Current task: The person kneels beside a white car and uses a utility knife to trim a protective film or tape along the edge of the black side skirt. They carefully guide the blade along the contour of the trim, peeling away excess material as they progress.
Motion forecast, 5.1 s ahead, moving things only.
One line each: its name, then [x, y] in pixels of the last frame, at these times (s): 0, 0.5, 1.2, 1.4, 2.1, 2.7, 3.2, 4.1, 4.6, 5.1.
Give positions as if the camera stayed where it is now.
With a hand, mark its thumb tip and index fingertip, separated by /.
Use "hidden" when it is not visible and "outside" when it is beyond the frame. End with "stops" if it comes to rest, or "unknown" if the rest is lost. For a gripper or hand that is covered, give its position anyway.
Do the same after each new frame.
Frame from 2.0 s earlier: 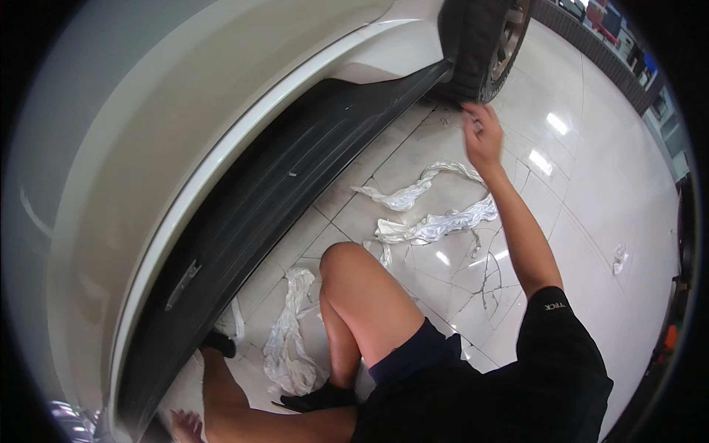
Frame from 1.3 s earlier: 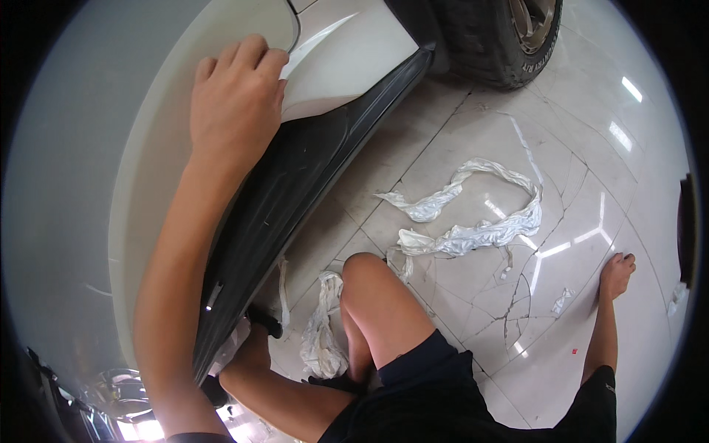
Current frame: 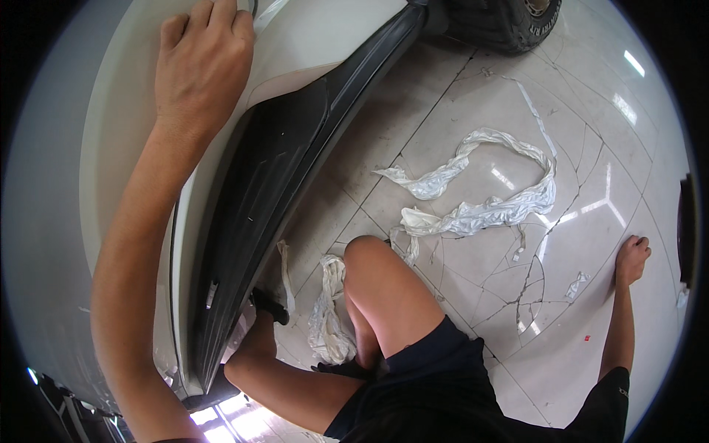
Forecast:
left hand: [229, 34]/[233, 27] [218, 55]/[219, 38] [242, 33]/[232, 36] [241, 33]/[234, 31] [224, 40]/[223, 31] [224, 39]/[236, 25] [222, 46]/[221, 21] [238, 32]/[237, 24] [229, 40]/[227, 33] [225, 44]/[224, 33]

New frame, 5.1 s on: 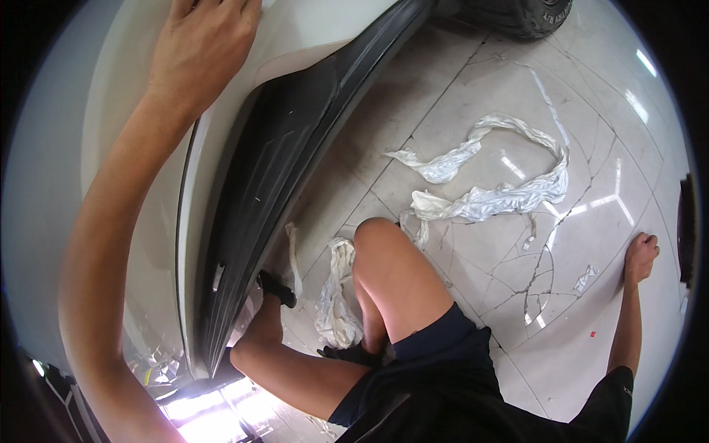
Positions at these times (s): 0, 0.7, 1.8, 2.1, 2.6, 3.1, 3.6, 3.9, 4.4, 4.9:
left hand: [233, 23]/[232, 13] [246, 8]/outside [231, 23]/[227, 12] [236, 14]/[225, 3] [239, 21]/[233, 7] [223, 40]/[231, 29] [229, 47]/[230, 39] [230, 34]/[240, 4] [230, 38]/[237, 35] [229, 61]/[234, 58]

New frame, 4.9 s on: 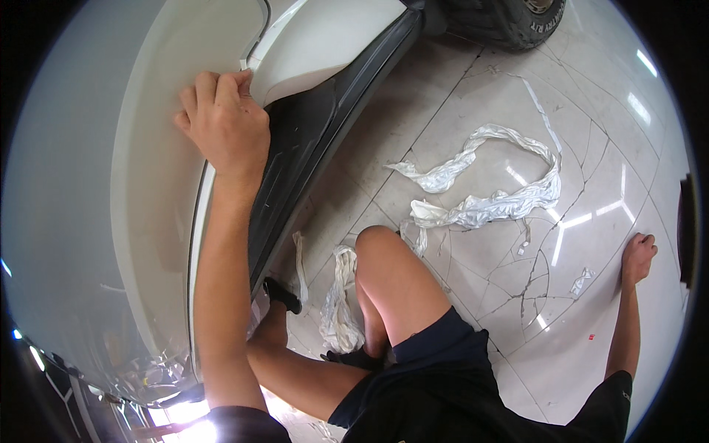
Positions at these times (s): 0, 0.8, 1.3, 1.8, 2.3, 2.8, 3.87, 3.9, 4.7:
left hand: [242, 83]/[246, 81] [269, 74]/[266, 69] [274, 68]/[268, 65] [273, 73]/[266, 66] [274, 70]/[268, 64] [275, 69]/[269, 65] [279, 75]/[273, 70] [279, 74]/[273, 69] [278, 67]/[271, 61]
right hand: [644, 236]/[648, 238] [558, 131]/[558, 138] [269, 46]/[284, 54] [264, 50]/[279, 53] [274, 45]/[284, 48] [282, 30]/[295, 34] [276, 37]/[274, 27] [276, 36]/[274, 26] [287, 30]/[286, 19]

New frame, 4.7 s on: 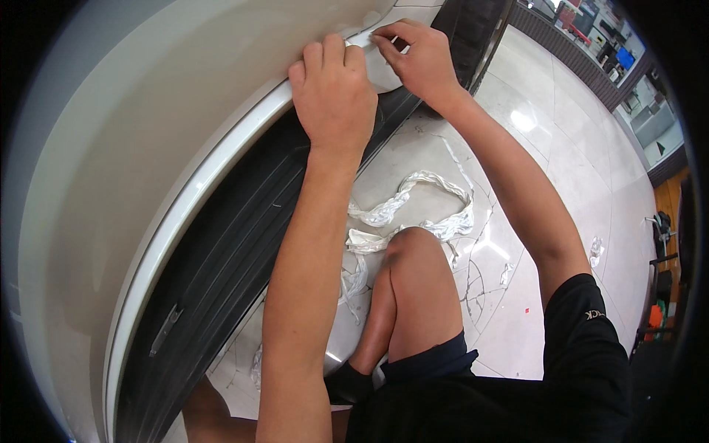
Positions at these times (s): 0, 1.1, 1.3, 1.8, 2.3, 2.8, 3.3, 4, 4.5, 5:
right hand: [375, 40]/[376, 32] [369, 41]/[370, 34] [376, 38]/[376, 32] [365, 35]/[367, 27] [365, 37]/[366, 28] [379, 39]/[378, 33] [366, 38]/[370, 31] [368, 36]/[369, 30] [360, 43]/[361, 36] [371, 37]/[372, 32]

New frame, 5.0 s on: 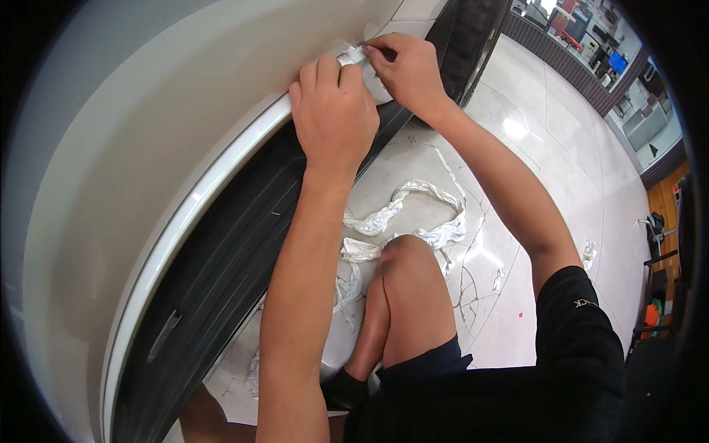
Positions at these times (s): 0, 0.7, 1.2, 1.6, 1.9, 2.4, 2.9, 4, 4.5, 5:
silver utility knife: [165, 336] [165, 336] [165, 336] [165, 336] [165, 336] [165, 336] [165, 336] [394, 133] [382, 110] [377, 107]
left hand: [358, 84]/[356, 77] [329, 180]/[325, 171] [325, 179]/[321, 169] [318, 174]/[311, 166] [319, 170]/[312, 162] [265, 345]/[258, 346] [297, 380]/[292, 381] [342, 77]/[343, 56] [346, 71]/[345, 60] [344, 73]/[344, 62]
right hand: [368, 51]/[369, 47] [360, 50]/[366, 43] [349, 60]/[347, 53] [374, 54]/[368, 48] [365, 64]/[358, 49] [335, 287]/[325, 283] [311, 357]/[307, 353] [412, 140]/[386, 122] [401, 87]/[374, 75] [395, 88]/[371, 72]

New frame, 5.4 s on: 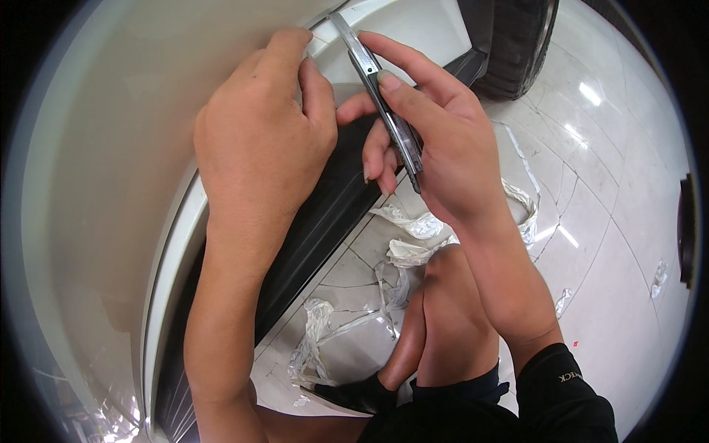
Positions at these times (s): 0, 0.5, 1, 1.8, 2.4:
silver utility knife: [380, 102] [386, 86] [446, 171] [394, 120] [287, 234]
left hand: [307, 69]/[304, 53] [310, 65]/[306, 40] [307, 74]/[303, 50] [307, 80]/[298, 73] [270, 237]/[315, 204]
right hand: [393, 75]/[363, 46] [396, 69]/[363, 41] [448, 177]/[438, 144] [390, 107]/[382, 59] [304, 264]/[286, 151]

